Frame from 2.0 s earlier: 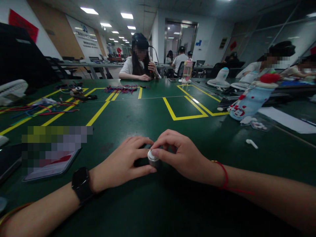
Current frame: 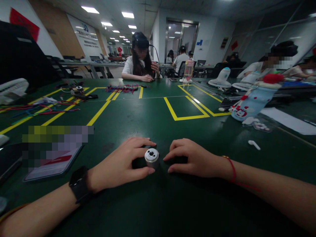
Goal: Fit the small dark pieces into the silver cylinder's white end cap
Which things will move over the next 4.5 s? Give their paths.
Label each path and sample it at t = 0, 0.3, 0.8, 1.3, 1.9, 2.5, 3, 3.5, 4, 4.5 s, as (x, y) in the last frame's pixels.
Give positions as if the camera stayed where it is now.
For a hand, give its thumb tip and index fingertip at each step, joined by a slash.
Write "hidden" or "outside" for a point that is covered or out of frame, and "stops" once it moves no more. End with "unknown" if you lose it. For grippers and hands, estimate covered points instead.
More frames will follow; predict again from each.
right hand: (170, 174)/(164, 163) (169, 161)/(166, 160) (158, 153)/(153, 154) (157, 153)/(151, 153) (158, 161)/(149, 157) (157, 159)/(148, 159) (180, 126)/(178, 126) (179, 131)/(177, 131) (169, 139)/(164, 134) (155, 155)/(153, 154)

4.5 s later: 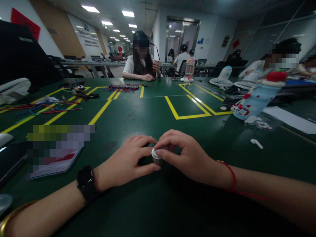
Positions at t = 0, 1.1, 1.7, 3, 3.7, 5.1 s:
left hand: (159, 167)/(162, 157) (156, 167)/(163, 152) (155, 165)/(164, 151) (160, 168)/(163, 156) (160, 168)/(164, 156) (156, 165)/(164, 151)
right hand: (158, 153)/(156, 151) (176, 160)/(173, 153) (184, 129)/(183, 131) (160, 154)/(159, 153) (158, 153)/(158, 153) (186, 127)/(184, 128)

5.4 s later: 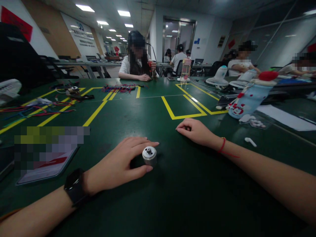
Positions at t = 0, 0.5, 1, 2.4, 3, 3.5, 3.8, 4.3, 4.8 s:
left hand: (150, 168)/(159, 146) (151, 169)/(156, 152) (148, 167)/(156, 150) (148, 166)/(157, 149) (150, 167)/(157, 151) (153, 169)/(158, 156) (153, 170)/(157, 156) (153, 170)/(158, 155) (147, 166)/(153, 154)
right hand: (178, 130)/(177, 131) (150, 156)/(146, 151) (166, 159)/(166, 156) (177, 131)/(176, 132) (168, 162)/(166, 160) (152, 155)/(147, 155) (154, 152)/(145, 152) (152, 155)/(148, 154) (178, 123)/(177, 118)

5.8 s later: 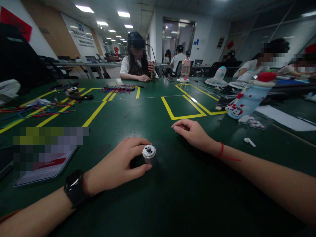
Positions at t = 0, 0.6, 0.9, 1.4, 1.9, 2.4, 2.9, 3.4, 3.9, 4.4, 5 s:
small dark metal piece: (149, 150) (151, 150) (152, 149) (157, 153) (162, 156) (167, 159) (167, 159) (167, 159) (158, 149) hidden hidden
left hand: (149, 165)/(156, 153) (152, 169)/(156, 156) (151, 169)/(155, 158) (146, 168)/(153, 157) (147, 167)/(153, 155) (147, 168)/(153, 156) (144, 168)/(153, 151) (147, 167)/(153, 154) (150, 167)/(155, 155) (154, 170)/(159, 156) (154, 170)/(160, 154)
right hand: (174, 129)/(172, 128) (150, 154)/(149, 152) (154, 153)/(153, 152) (162, 159)/(160, 158) (166, 161)/(164, 160) (179, 125)/(178, 126) (182, 121)/(182, 123) (171, 172)/(164, 152) (161, 150)/(158, 150) (153, 158)/(148, 160) (154, 154)/(148, 159)

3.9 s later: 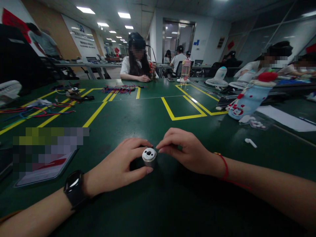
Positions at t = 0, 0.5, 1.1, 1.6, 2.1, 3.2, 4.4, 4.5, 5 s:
small dark metal piece: (157, 150) hidden hidden (151, 152) (167, 158) stops
right hand: (161, 152)/(158, 151) (153, 159)/(148, 162) (153, 155)/(147, 160) (154, 156)/(145, 150) (178, 125)/(176, 126) (151, 153)/(144, 143) (167, 161)/(164, 159) (167, 161)/(164, 159) (176, 132)/(174, 132)

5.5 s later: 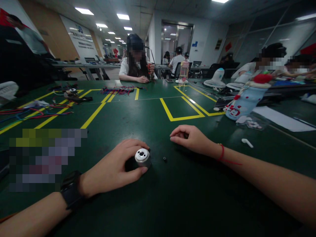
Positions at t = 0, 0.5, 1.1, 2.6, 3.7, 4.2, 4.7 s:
small dark metal piece: (165, 159) (157, 157) (146, 154) (149, 156) (152, 143) (158, 152) (163, 160)
left hand: (145, 169)/(150, 154) (146, 170)/(151, 157) (151, 174)/(155, 160) (149, 173)/(153, 160) (148, 172)/(152, 161) (147, 171)/(153, 159) (147, 170)/(155, 155)
right hand: (172, 140)/(171, 138) (162, 161)/(161, 159) (147, 158)/(148, 158) (173, 129)/(168, 128) (155, 146)/(153, 145) (164, 164)/(161, 161) (177, 123)/(175, 125)

